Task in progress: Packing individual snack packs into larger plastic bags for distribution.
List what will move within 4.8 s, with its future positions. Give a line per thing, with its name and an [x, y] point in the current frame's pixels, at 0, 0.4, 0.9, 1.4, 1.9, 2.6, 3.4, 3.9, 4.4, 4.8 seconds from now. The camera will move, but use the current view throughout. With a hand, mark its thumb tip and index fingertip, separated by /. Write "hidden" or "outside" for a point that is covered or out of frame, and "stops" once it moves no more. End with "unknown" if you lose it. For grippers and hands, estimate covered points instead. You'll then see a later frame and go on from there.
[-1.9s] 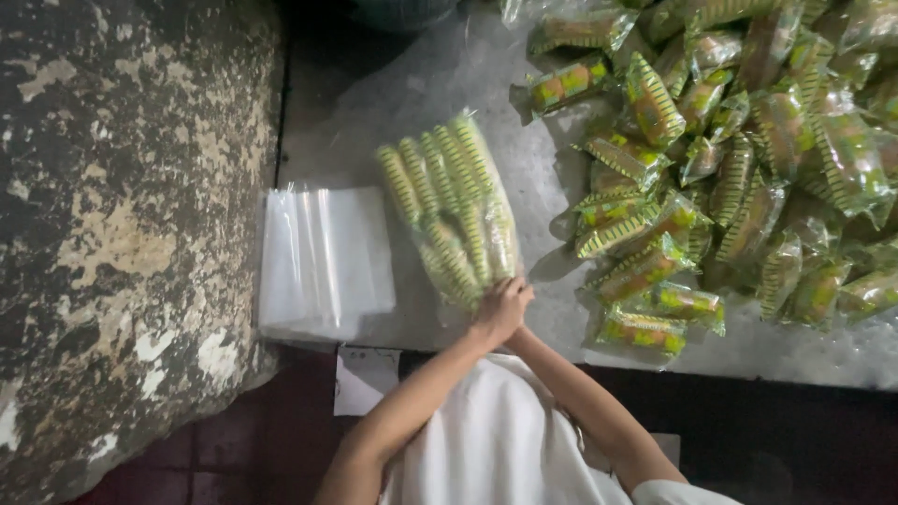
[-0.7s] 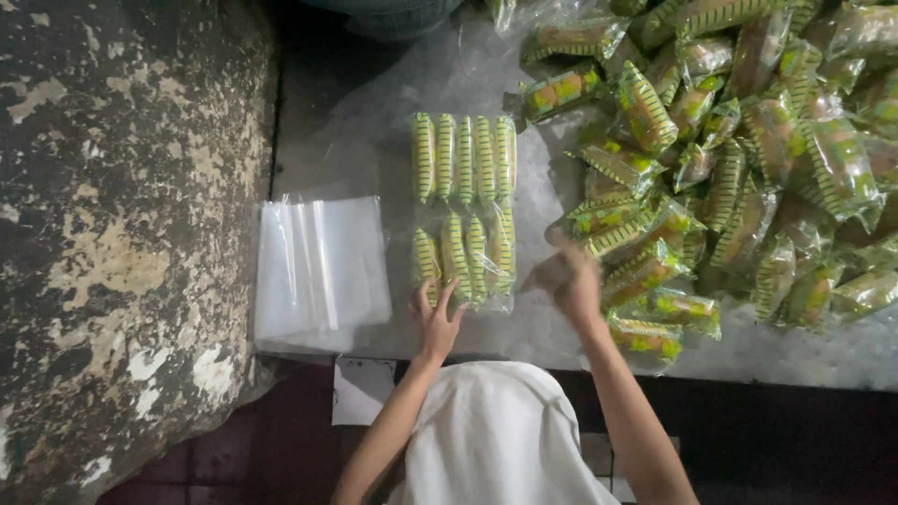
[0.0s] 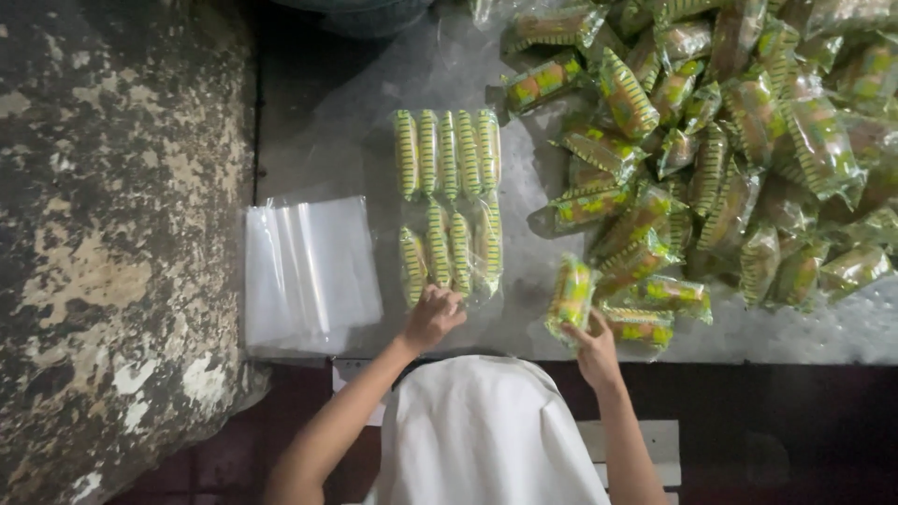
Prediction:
clear bag filled with rows of snack packs: [449, 205] [447, 203] [450, 198] [450, 197] [455, 198] [450, 200] [440, 187] [438, 221] stops
green striped snack pack: [570, 297] [533, 323] [521, 327] [487, 289] [487, 261] [487, 267] hidden hidden hidden hidden
left hand: [460, 311]/[456, 316] [449, 304]/[445, 294] [471, 273]/[470, 273] [485, 268]/[493, 266] [462, 321]/[474, 281] [449, 311]/[453, 303] [490, 255]/[486, 223] [485, 259]/[481, 220] [480, 249]/[470, 212] [476, 269]/[423, 282]
right hand: [560, 324]/[587, 301] [532, 359]/[548, 309] [525, 367]/[544, 316] [490, 319]/[500, 296] [486, 303]/[505, 263] [447, 308]/[442, 286] [488, 269]/[492, 250] [512, 292]/[528, 273] [505, 278]/[514, 263] [468, 308]/[474, 297]

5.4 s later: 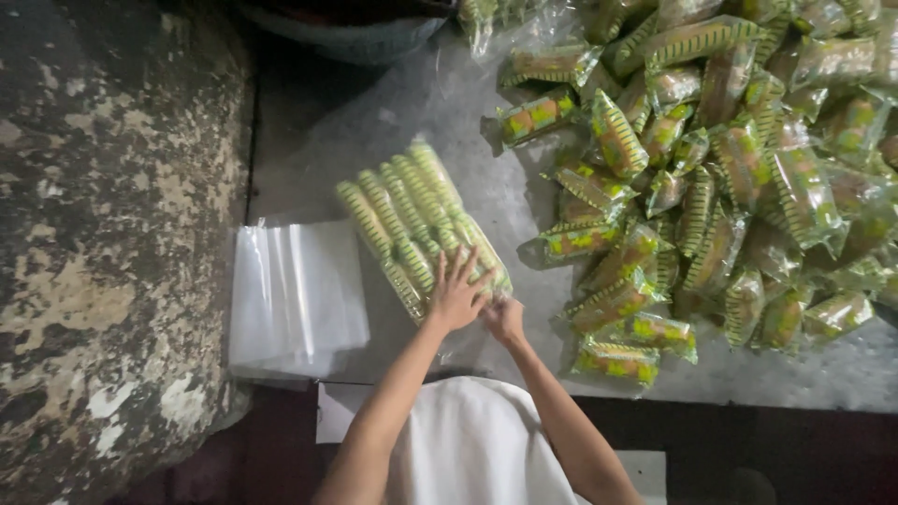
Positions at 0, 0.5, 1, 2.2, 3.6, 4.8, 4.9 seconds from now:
clear bag filled with rows of snack packs: [424, 231] [436, 232] [359, 139] stops
clear plastic bag: [297, 295] [297, 295] [297, 295] [297, 295] [83, 305] [411, 336] [407, 333]
left hand: [489, 295]/[495, 270] [453, 292]/[402, 294] [415, 182]/[370, 205] [311, 320]/[296, 308] [110, 330]/[86, 330] [372, 293]/[376, 302] [377, 288]/[377, 297]
right hand: [484, 303]/[488, 309] [496, 307]/[512, 278] [466, 177]/[481, 146] [531, 293]/[545, 258] [527, 277]/[546, 250] [439, 316]/[427, 302] [432, 312]/[427, 306]

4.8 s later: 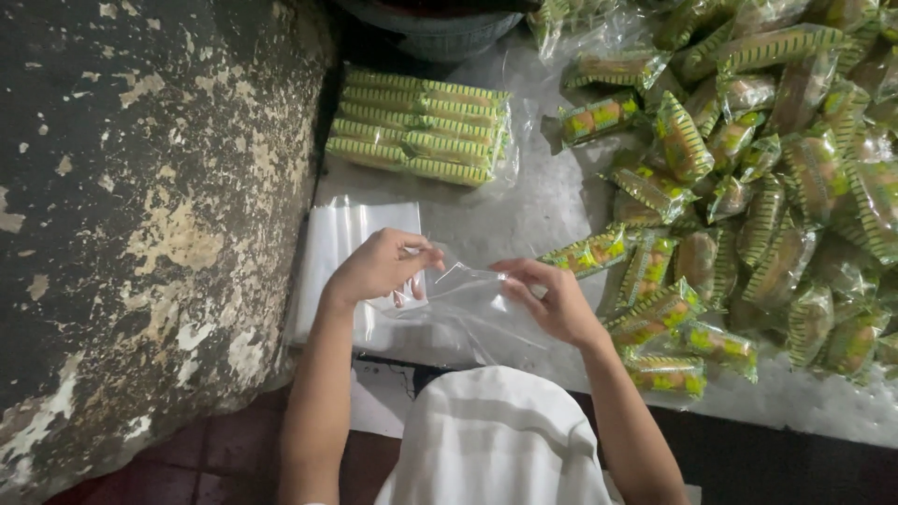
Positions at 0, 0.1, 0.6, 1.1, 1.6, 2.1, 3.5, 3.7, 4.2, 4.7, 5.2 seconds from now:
clear plastic bag: [470, 302] [466, 298] [479, 289] [558, 270] [651, 190] [636, 233] [479, 293] [455, 297] [360, 313] [477, 309] [475, 315]
green striped snack pack: [585, 254] [585, 254] [585, 254] [585, 254] [585, 254] [585, 254] [585, 254] [585, 254] [555, 259] [480, 290] [583, 312]
left hand: [439, 255]/[439, 267] [444, 250]/[441, 262] [442, 227]/[434, 252] [450, 319]/[455, 283] [499, 253]/[524, 264] [473, 234]/[458, 223] [478, 327]/[449, 318] [375, 285]/[362, 297] [424, 344]/[413, 311] [490, 304]/[487, 308] [548, 345]/[542, 318]
right hand: [499, 284]/[488, 272] [491, 281]/[486, 276] [513, 269]/[514, 293] [657, 172]/[633, 198] [699, 202]/[702, 175] [798, 301]/[796, 300] [491, 303]/[486, 307] [507, 345]/[487, 308] [552, 276]/[578, 258] [619, 300]/[589, 269] [645, 335]/[659, 305]

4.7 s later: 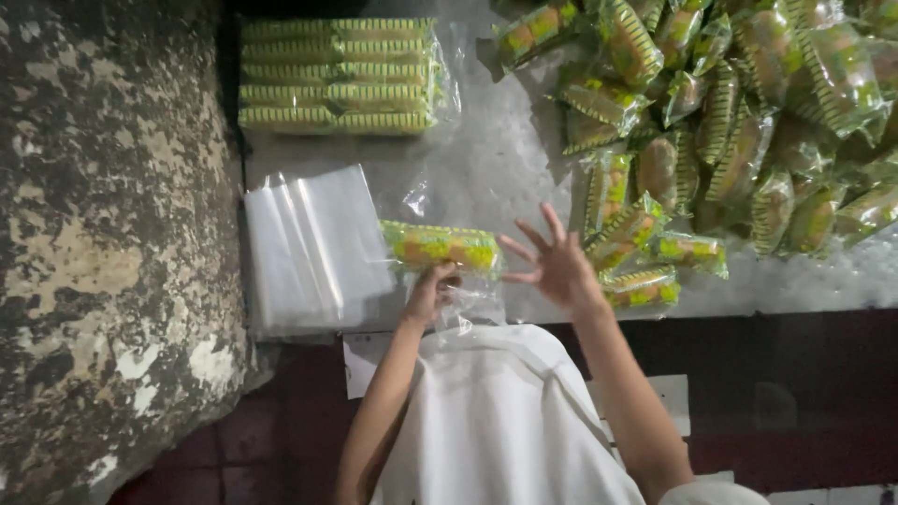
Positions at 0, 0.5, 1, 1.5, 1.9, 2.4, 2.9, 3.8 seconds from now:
clear plastic bag: [442, 267] [442, 272] [424, 237] stops
green striped snack pack: [441, 247] [545, 249] [574, 226] [505, 309] [599, 247] [733, 245] [595, 299] [673, 242]
green striped snack pack: [624, 234] [624, 234] [619, 269] [510, 268] [640, 273] [746, 258] hidden hidden
green striped snack pack: [640, 290] [640, 290] [640, 290] [640, 290] [633, 282] [624, 271] [571, 256] [676, 226]
green striped snack pack: [606, 191] [606, 191] [606, 191] [606, 191] [606, 191] [606, 191] [606, 191] [560, 199]
left hand: [454, 259]/[453, 263] [521, 286]/[512, 260] [580, 272]/[571, 271] [433, 290]/[454, 272] [517, 260]/[508, 247] [605, 307]/[606, 270] [514, 289]/[545, 245] [540, 229]/[538, 194]
right hand: [577, 231]/[545, 203] [609, 261]/[620, 226] [668, 249]/[671, 207] [588, 227]/[537, 223] [682, 271]/[648, 225] [830, 314]/[822, 239] [634, 326]/[570, 264] [729, 263]/[685, 247]

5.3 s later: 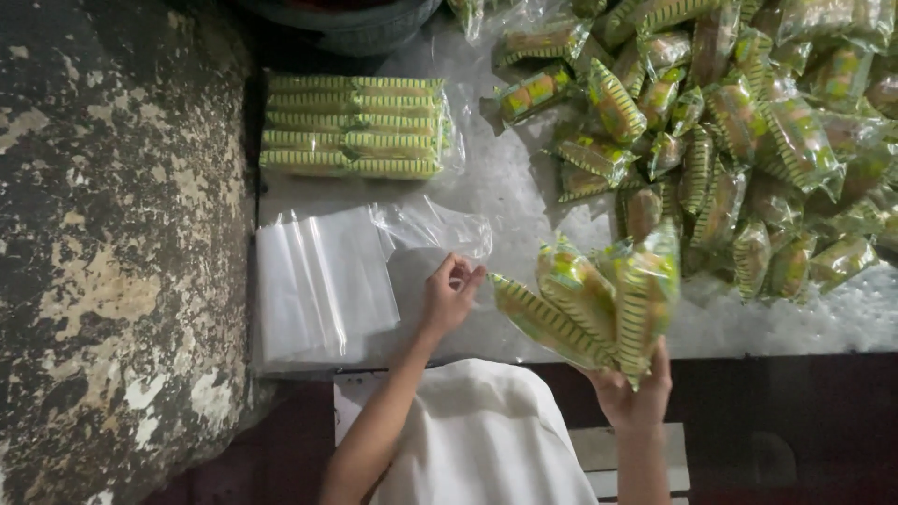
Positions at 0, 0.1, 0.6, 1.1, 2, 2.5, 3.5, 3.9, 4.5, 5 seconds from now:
clear plastic bag: [435, 241] [435, 241] [479, 242] [448, 224] [487, 230] [461, 218] [390, 233] [375, 243] [387, 212] [379, 184]
green striped snack pack: [596, 306] [588, 302] [559, 236] [504, 216] [490, 321] [482, 345] [486, 273] [474, 284] [497, 273] [483, 257]
left hand: [484, 268]/[471, 277] [481, 273]/[474, 279] [520, 325]/[510, 316] [490, 290]/[496, 290] [421, 275]/[433, 240] [442, 262]/[445, 230] [431, 301]/[421, 248] [455, 299]/[427, 254] [445, 277]/[455, 238] [496, 274]/[486, 248]
right hand: [653, 335]/[621, 309] [634, 332]/[608, 305] [586, 265]/[554, 269] [541, 255]/[522, 254] [527, 378]/[525, 367] [519, 376]/[525, 369] [527, 295]/[529, 307] [507, 317]/[508, 329] [489, 317]/[502, 311] [492, 309]/[497, 312]

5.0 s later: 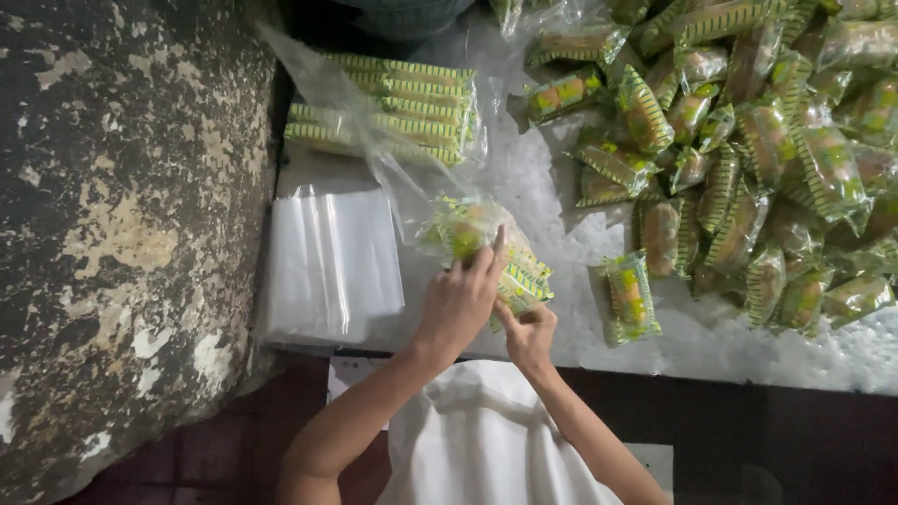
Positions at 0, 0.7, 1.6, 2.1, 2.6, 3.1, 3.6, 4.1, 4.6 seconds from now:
clear plastic bag: [400, 168] [501, 200] [484, 240] [490, 267] [487, 270] [484, 272] [481, 273] [481, 272] [486, 261]
green striped snack pack: [494, 252] [504, 225] [484, 245] [478, 258] [479, 252] [482, 260] [478, 260] [475, 259] [471, 244]
left hand: [507, 268]/[500, 241] [459, 281]/[455, 268] [526, 313]/[526, 300] [567, 315]/[574, 316] [456, 274]/[422, 281] [449, 278]/[427, 280] [450, 283]/[422, 283] [458, 281]/[424, 288] [517, 264]/[501, 239]
right hand: [498, 305]/[502, 309] [561, 243]/[527, 241] [528, 270]/[511, 273] [517, 265]/[501, 265] [473, 311]/[481, 300] [511, 270]/[516, 276] [512, 309]/[520, 267] [492, 303]/[509, 293] [516, 269]/[530, 248]

